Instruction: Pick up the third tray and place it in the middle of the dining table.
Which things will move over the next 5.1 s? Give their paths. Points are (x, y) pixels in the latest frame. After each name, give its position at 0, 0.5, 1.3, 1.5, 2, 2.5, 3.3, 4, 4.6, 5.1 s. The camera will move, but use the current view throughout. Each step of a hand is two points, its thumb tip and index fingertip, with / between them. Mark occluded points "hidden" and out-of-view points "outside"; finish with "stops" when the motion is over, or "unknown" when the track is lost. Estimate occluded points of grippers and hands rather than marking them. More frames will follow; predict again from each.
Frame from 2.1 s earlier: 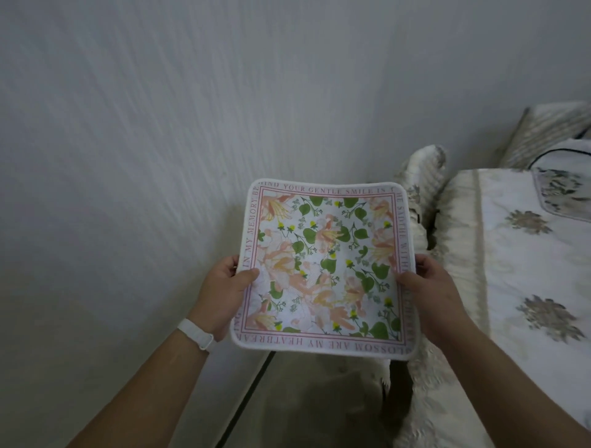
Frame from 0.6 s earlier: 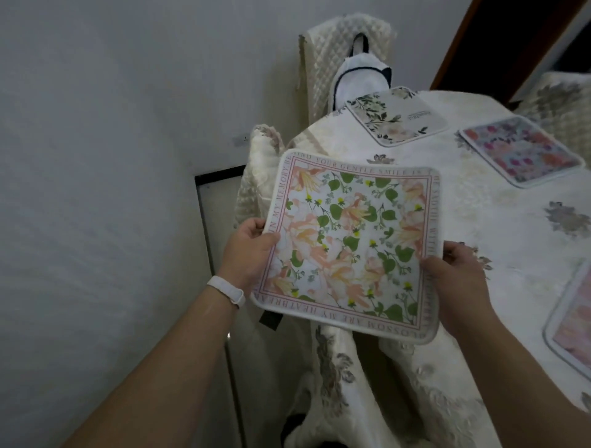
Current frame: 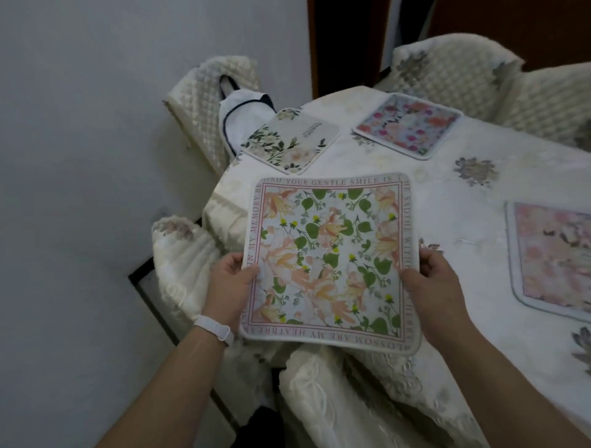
peach lily and green leaf square tray: (331, 259) (303, 234) (299, 236) (299, 234) (311, 236) (315, 251) (301, 238) (303, 244) (305, 244) (307, 242)
left hand: (254, 267)/(256, 262) (234, 222)/(235, 217) (244, 217)/(248, 214) (248, 221)/(252, 216) (263, 224)/(266, 221) (270, 199)/(272, 199) (245, 205)/(246, 207) (238, 231)/(248, 215) (232, 244)/(251, 222) (235, 241)/(254, 222)
right hand: (400, 267)/(400, 256) (338, 232)/(340, 227) (323, 259)/(323, 258) (308, 270)/(309, 266) (302, 271)/(304, 265) (318, 283)/(316, 275) (322, 255)/(321, 253) (304, 276)/(319, 268) (285, 290)/(315, 271) (288, 292)/(317, 274)

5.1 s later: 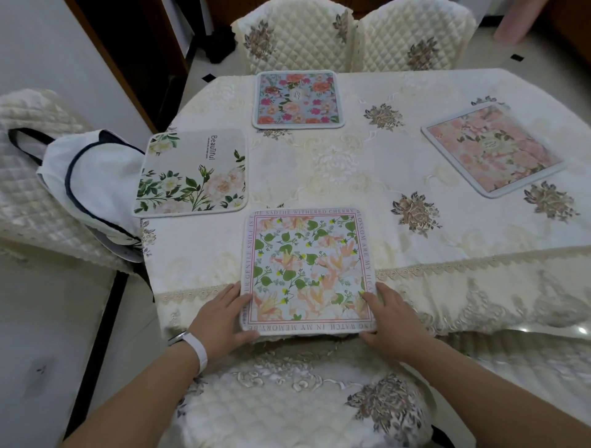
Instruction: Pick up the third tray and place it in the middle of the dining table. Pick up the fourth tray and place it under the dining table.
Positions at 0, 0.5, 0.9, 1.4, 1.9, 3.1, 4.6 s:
left hand: (262, 333)/(251, 293) (275, 285)/(272, 262) (376, 255)/(357, 234) (540, 242)/(498, 225) outside/(557, 228) outside (567, 150)/(540, 158)
right hand: (360, 333)/(364, 291) (389, 284)/(388, 265) (465, 244)/(461, 223) outside outside outside (574, 90)/(549, 89)

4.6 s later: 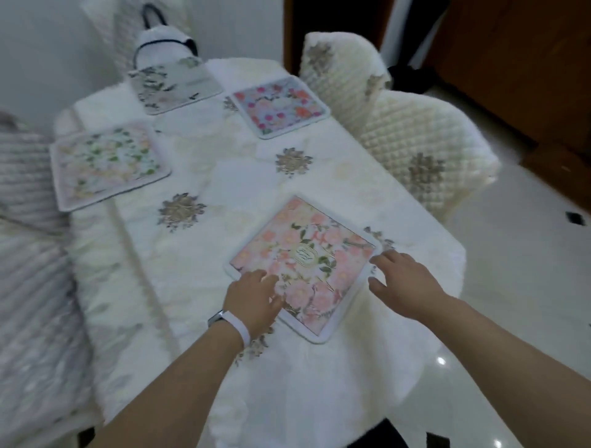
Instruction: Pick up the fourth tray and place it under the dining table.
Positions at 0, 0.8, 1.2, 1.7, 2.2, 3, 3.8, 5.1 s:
pink floral square tray: (305, 261) (305, 260) (314, 262) (333, 278) (359, 273) (510, 248) outside (504, 81)
left hand: (277, 295)/(274, 285) (281, 291)/(260, 285) (286, 288)/(275, 289) (310, 313)/(302, 307) (321, 307)/(307, 296) (463, 270)/(460, 255) outside (492, 82)/(486, 80)
right hand: (371, 275)/(371, 258) (341, 227)/(335, 217) (348, 227)/(344, 217) (374, 245)/(365, 233) (423, 249)/(417, 238) outside outside (545, 73)/(542, 66)

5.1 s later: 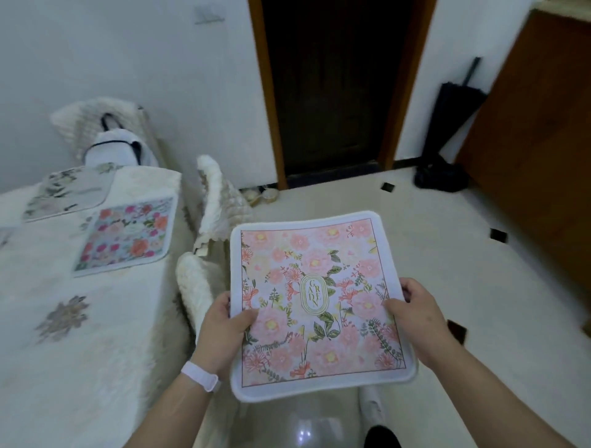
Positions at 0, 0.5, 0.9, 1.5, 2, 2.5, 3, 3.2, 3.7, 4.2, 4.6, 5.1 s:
pink floral square tray: (316, 298) (252, 253) (187, 267) (85, 322) (81, 366) (88, 371) (88, 372) (88, 373) (84, 373) stops
left hand: (255, 310)/(250, 302) (205, 291)/(197, 285) (137, 314)/(128, 313) (30, 388)/(18, 392) (47, 430)/(36, 440) (57, 434)/(48, 438) (131, 412)/outside (145, 415)/(92, 445) (134, 419)/outside (132, 411)/(86, 441) (77, 371)/(68, 376) (132, 319)/(111, 326)
right hand: (390, 303)/(385, 290) (303, 217)/(294, 207) (231, 219)/(219, 212) (124, 260)/(109, 258) (104, 302)/(96, 304) (109, 311)/(101, 311) (157, 316)/(128, 313) (162, 316)/(127, 314) (156, 316)/(126, 316) (150, 312)/(128, 311) (127, 286)/(115, 283) (163, 242)/(149, 242)

